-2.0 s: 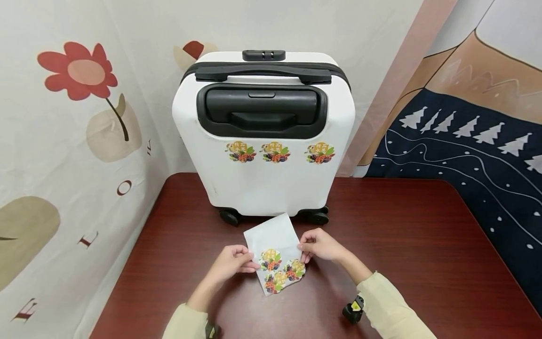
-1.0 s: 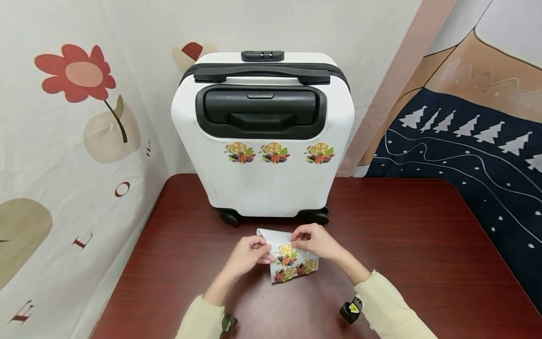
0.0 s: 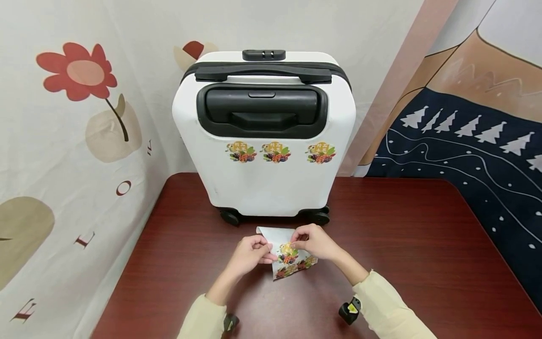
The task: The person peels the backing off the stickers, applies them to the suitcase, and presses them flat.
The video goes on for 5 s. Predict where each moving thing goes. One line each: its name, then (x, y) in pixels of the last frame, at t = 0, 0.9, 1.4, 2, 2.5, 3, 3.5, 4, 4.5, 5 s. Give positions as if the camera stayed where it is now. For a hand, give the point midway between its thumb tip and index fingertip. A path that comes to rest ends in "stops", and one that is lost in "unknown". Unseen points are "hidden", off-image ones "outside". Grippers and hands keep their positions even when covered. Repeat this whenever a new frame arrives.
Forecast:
colorful fruit sticker: (288, 253) (286, 255) (289, 251) (293, 248) (293, 246) (289, 245) (288, 244) (284, 237) (285, 233) (285, 233)
colorful fruit sticker: (307, 263) (306, 267) (305, 269) (293, 270) stops
left hand: (264, 249) (263, 251) (260, 253) (246, 256) (250, 249) (272, 245) (272, 246) (266, 239) (267, 234) (267, 235)
right hand: (284, 246) (284, 248) (286, 244) (292, 243) (291, 240) stops

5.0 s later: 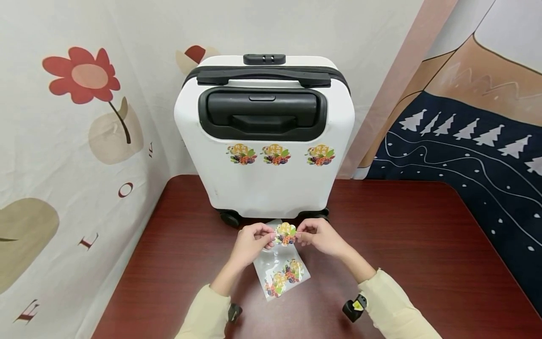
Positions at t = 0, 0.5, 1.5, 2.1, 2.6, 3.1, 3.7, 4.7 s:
colorful fruit sticker: (285, 234) (284, 234) (282, 229) (283, 228) (285, 216) (303, 200) (319, 184) (320, 178)
left hand: (267, 236) (264, 232) (263, 234) (264, 231) (266, 219) (284, 203) (301, 186) (303, 177)
right hand: (290, 238) (289, 238) (286, 232) (287, 230) (289, 220) (308, 203) (324, 187) (326, 181)

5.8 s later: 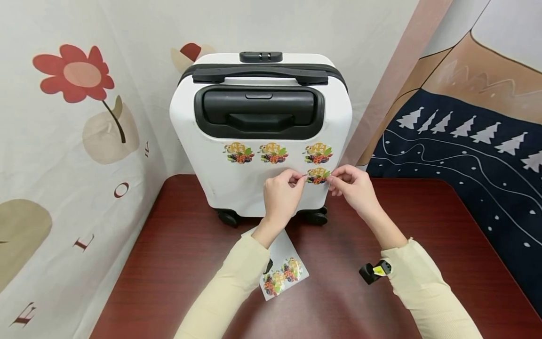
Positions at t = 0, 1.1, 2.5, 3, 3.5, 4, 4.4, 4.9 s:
left hand: (298, 177) (297, 182) (302, 185) (297, 193) (280, 201) (256, 221) (242, 241) (242, 264)
right hand: (322, 178) (321, 178) (318, 182) (316, 194) (319, 198) (313, 225) (306, 243) (299, 259)

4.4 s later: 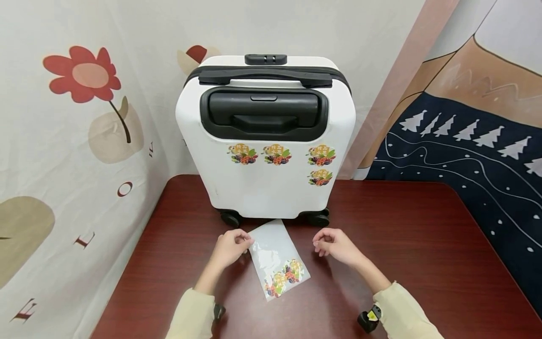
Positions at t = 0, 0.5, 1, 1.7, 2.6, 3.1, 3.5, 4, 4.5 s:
colorful fruit sticker: (292, 272) (292, 272) (291, 274) (293, 279) (297, 267) (300, 262) (297, 262) stops
left hand: (244, 242) (245, 264) (248, 264) (249, 264) (249, 260) (251, 255) (267, 252) (292, 256) (291, 258)
right hand: (308, 245) (301, 260) (295, 262) (295, 265) (299, 261) (303, 254) (300, 255) (297, 254) (296, 253)

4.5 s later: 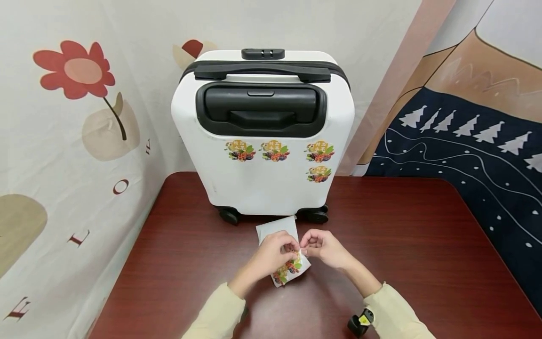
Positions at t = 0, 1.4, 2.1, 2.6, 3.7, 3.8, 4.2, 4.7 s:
colorful fruit sticker: (294, 263) (291, 264) (291, 262) (288, 253) (293, 236) (294, 236) (295, 231) (298, 226)
left hand: (290, 255) (287, 254) (284, 251) (278, 248) (283, 229) (284, 228) (278, 224) (279, 231)
right hand: (294, 250) (297, 250) (299, 256) (301, 257) (297, 236) (298, 236) (297, 236) (303, 230)

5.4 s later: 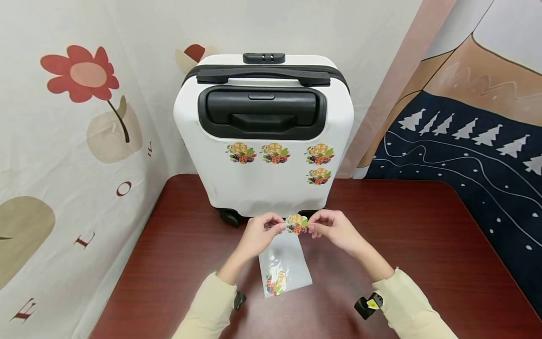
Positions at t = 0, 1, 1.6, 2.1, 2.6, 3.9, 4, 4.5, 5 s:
colorful fruit sticker: (296, 223) (284, 187) (282, 177) stops
left hand: (278, 226) (265, 188) (263, 178) (264, 177) (265, 177) (273, 187) stops
right hand: (301, 227) (290, 192) (287, 183) (288, 182) (289, 182) (276, 184) (279, 185) (272, 181) (284, 186)

